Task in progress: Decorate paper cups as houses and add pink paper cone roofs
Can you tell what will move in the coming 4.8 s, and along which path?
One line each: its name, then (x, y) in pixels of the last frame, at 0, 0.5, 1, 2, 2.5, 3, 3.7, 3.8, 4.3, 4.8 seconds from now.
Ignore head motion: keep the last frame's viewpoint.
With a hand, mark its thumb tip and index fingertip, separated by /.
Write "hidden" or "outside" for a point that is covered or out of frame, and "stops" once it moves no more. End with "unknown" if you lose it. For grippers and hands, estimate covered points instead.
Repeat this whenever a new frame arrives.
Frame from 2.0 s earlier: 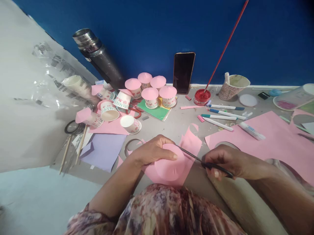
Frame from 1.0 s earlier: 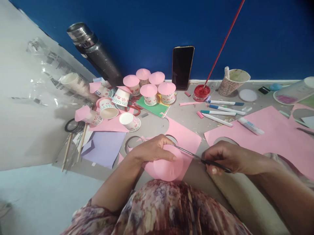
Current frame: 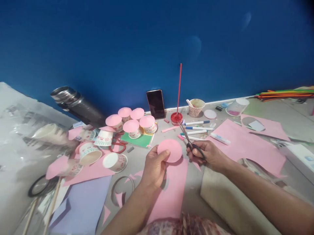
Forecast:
black-handled scissors: (189, 142) (189, 140) (191, 141) (193, 142) (191, 144) (192, 142) (191, 137) (189, 142) (186, 151) (186, 153)
pink paper circle: (169, 151) (159, 145) (160, 144) (181, 163) (183, 169) (183, 169) (173, 152) (173, 151) (168, 153) (167, 154)
left hand: (173, 150)/(168, 146) (162, 142)/(158, 143) (165, 143)/(159, 141) (182, 151)/(179, 155) (184, 149)/(180, 160) (179, 148)/(177, 158) (170, 146)/(167, 152) (169, 146)/(165, 152) (164, 146)/(160, 153) (165, 147)/(160, 152)
right hand: (190, 150)/(189, 154) (187, 151)/(190, 151) (190, 147)/(190, 153) (189, 162)/(191, 156) (190, 165)/(193, 159) (191, 162)/(193, 157) (191, 145)/(189, 152) (192, 148)/(189, 157) (194, 157)/(189, 169) (192, 163)/(190, 171)

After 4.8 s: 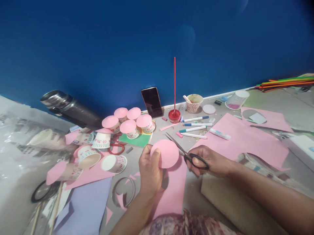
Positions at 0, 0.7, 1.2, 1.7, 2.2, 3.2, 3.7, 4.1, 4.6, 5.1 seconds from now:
left hand: (162, 147)/(158, 152) (162, 146)/(158, 151) (162, 146)/(157, 152) (161, 147)/(157, 152) (160, 145)/(156, 150) (159, 146)/(156, 151) (159, 146)/(155, 153) (160, 147)/(154, 153) (160, 147)/(153, 155) (160, 147)/(151, 156)
right hand: (190, 162)/(189, 169) (189, 165)/(191, 171) (191, 163)/(191, 172) (188, 165)/(192, 171) (189, 165)/(191, 173) (191, 165)/(192, 174) (189, 165)/(192, 173) (194, 165)/(194, 176) (190, 168)/(195, 175) (191, 171)/(197, 177)

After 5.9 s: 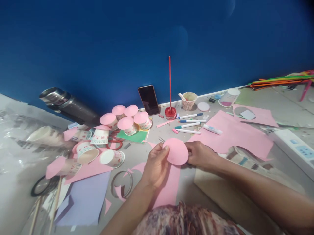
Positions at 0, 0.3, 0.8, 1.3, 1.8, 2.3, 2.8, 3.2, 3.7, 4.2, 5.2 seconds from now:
pink paper circle: (175, 151) (173, 150) (164, 146) (182, 148) (182, 149) (179, 145) (174, 153) (176, 153) stops
left hand: (171, 146)/(169, 148) (169, 145)/(165, 150) (160, 141)/(158, 147) (175, 157)/(174, 146) (179, 154)/(171, 142) (176, 151)/(168, 143) (172, 150)/(170, 138) (177, 156)/(176, 140) (185, 159)/(180, 143) (186, 159)/(184, 148) (186, 157)/(180, 147)
right hand: (185, 159)/(186, 159) (184, 156)/(187, 156) (187, 154)/(183, 151) (193, 140)/(189, 145) (191, 140)/(189, 145) (184, 140)/(187, 142) (183, 156)/(180, 159) (180, 153)/(184, 154) (181, 150)/(186, 151) stops

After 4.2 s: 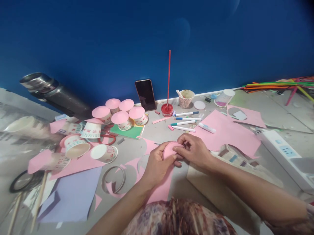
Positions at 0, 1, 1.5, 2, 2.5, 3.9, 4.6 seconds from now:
left hand: (180, 155)/(179, 145) (181, 153)/(174, 143) (182, 154)/(179, 155) (176, 157)/(175, 158) (179, 159)/(178, 159) (175, 155)/(173, 152) (172, 152)/(169, 155)
right hand: (175, 147)/(181, 148) (174, 147)/(179, 148) (173, 149)/(178, 152) (174, 152)/(179, 150) (176, 158)/(175, 152) (177, 145)/(177, 144) (180, 145)/(177, 149)

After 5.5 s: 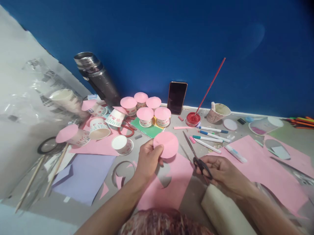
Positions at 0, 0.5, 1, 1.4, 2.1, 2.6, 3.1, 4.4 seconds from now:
black-handled scissors: (196, 157) (195, 164) (189, 177) stops
pink paper circle: (166, 145) (165, 144) (173, 152) (173, 152) (174, 154) (174, 155) stops
left hand: (164, 147)/(164, 150) (162, 147)/(162, 149) (169, 153)/(167, 158) (169, 154)/(168, 159) (176, 156)/(177, 157) stops
right hand: (199, 171)/(198, 171) (205, 172)/(193, 179) (191, 194)/(191, 192) (189, 188)/(196, 194) (190, 188)/(196, 195) (190, 187)/(197, 196) (189, 188)/(197, 196) (187, 192)/(196, 195)

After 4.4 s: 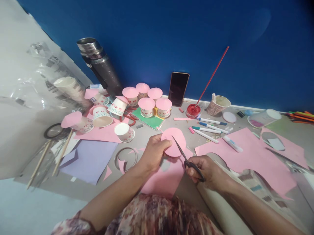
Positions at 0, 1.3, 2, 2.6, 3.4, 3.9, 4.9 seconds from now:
black-handled scissors: (185, 157) (198, 148) (197, 146) stops
pink paper circle: (173, 142) (177, 141) (185, 150) (185, 157) (185, 164) (188, 167) (185, 167)
left hand: (176, 143)/(176, 144) (186, 149)/(181, 147) (192, 154)/(186, 147) (185, 148)/(178, 149) (187, 154)/(181, 156) (190, 163)/(184, 162) (186, 160)/(178, 162)
right hand: (184, 172)/(192, 177) (208, 156)/(208, 153) (192, 154)/(195, 157) (193, 153)/(195, 157) (194, 156)/(187, 158) (192, 160)/(193, 163) (191, 162)/(191, 165)

